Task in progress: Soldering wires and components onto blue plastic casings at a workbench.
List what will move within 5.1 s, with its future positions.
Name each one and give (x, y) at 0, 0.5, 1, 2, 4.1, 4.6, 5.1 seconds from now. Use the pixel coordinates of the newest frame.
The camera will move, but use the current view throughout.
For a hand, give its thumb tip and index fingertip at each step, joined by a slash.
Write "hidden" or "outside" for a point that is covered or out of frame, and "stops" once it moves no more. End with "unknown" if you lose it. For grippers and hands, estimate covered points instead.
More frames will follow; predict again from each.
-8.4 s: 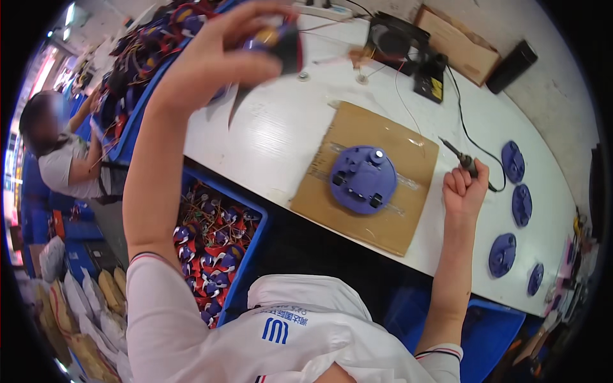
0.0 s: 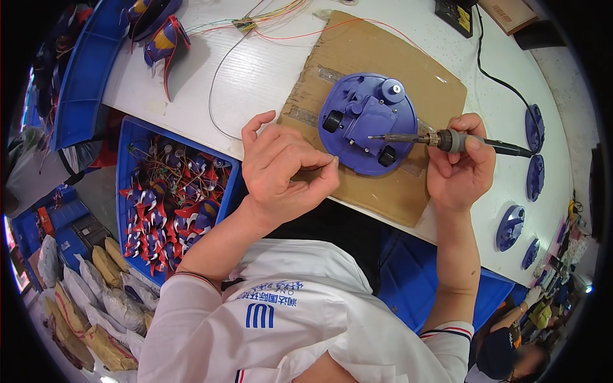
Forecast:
soldering iron: (450, 141) (456, 138) (473, 133) (498, 126) hidden hidden hidden
right hand: (472, 139)/(456, 123) (477, 138)/(463, 122) (492, 136)/(478, 116) (512, 133)/(503, 122) unknown

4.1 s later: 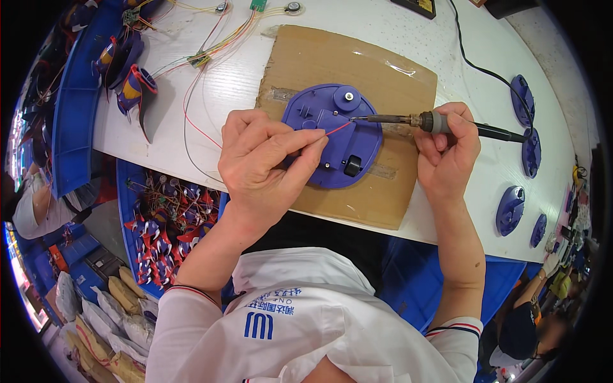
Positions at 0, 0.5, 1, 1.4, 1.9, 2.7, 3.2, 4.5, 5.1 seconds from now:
soldering iron: hidden hidden hidden (440, 123) (439, 121) (520, 175) (514, 176) (492, 146) (501, 112)

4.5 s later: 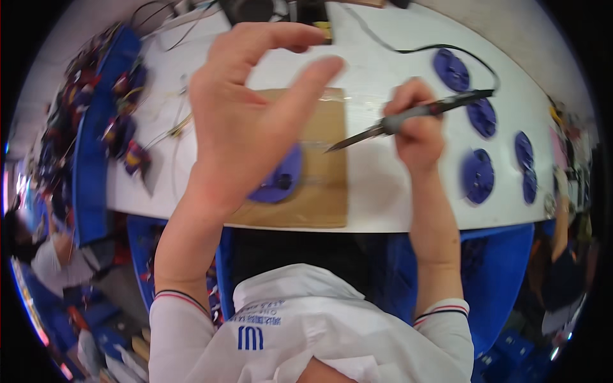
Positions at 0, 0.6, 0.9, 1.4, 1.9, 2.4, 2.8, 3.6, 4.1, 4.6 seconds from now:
soldering iron: (397, 122) (400, 89) (406, 98) (401, 96) (397, 101) (370, 28) outside (401, 91) (412, 90) (407, 85)
blue plastic casing with wheels: (278, 174) (276, 160) (263, 150) (204, 136) (205, 128) (148, 93) stops
purple and red toy figure with wires: (136, 160) (136, 160) (136, 160) (136, 160) (188, 126) (131, 91) stops
blue plastic casing with wheels: (478, 176) (478, 176) (478, 176) (478, 176) (478, 176) (478, 176) (469, 183) (252, 153) (268, 152) (263, 162)
left hand: (332, 90)/(327, 66) (288, 181)/(259, 121) (277, 174)/(238, 115) (156, 142)/(133, 138) (218, 127)/(185, 100) (300, 92)/(299, 60) (455, 203)/(471, 164) (259, 178)/(259, 115) (276, 151)/(227, 128) (182, 268)/(169, 266)
right hand: (403, 123)/(403, 109) (415, 83)/(402, 75) (419, 94)/(408, 85) (416, 95)/(403, 83) (412, 92)/(400, 85) (370, 16)/(376, 27) outside (411, 88)/(397, 80) (420, 88)/(402, 78) (414, 83)/(404, 75)

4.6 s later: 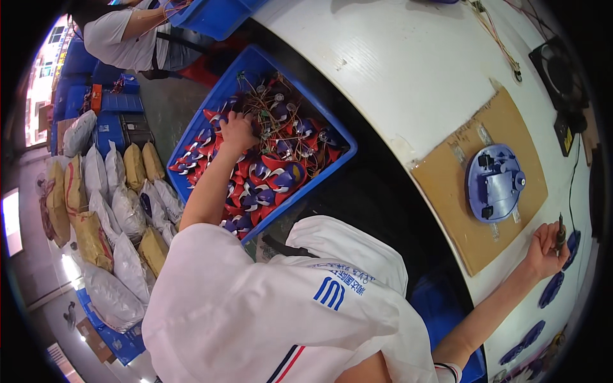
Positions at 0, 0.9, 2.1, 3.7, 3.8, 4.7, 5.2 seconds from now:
soldering iron: (560, 236) (559, 238) (558, 239) (533, 225) (532, 224) (525, 219) (524, 217)
purple and red toy figure with wires: (247, 127) (509, 47) (372, 15) stops
left hand: (259, 135)/(247, 121) (492, 62)/(517, 53) (475, 49)/(457, 38) (483, 175)/(482, 173) (477, 178)/(476, 176) (458, 181)/(462, 186) (459, 180)/(461, 185)
right hand: (563, 240)/(565, 229) (564, 247)/(566, 234) (564, 246)/(565, 236) (546, 230)/(543, 222) (546, 229)/(542, 220) (539, 221)/(536, 214) (538, 220)/(534, 213)

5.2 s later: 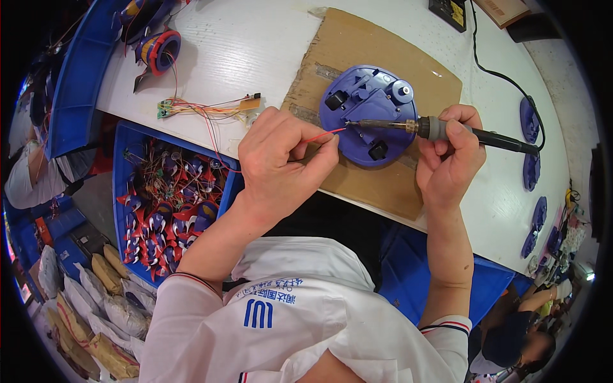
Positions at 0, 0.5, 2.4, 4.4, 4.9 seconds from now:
soldering iron: (433, 128) (438, 129) (458, 132) (462, 132) (464, 132)
left hand: (322, 140)/(320, 147) (322, 139)/(321, 146) (361, 124)/(373, 127) (366, 118)/(376, 121) (367, 120)/(373, 127)
right hand: (455, 120)/(445, 116) (458, 123)/(448, 117) (475, 130)/(471, 126) stops

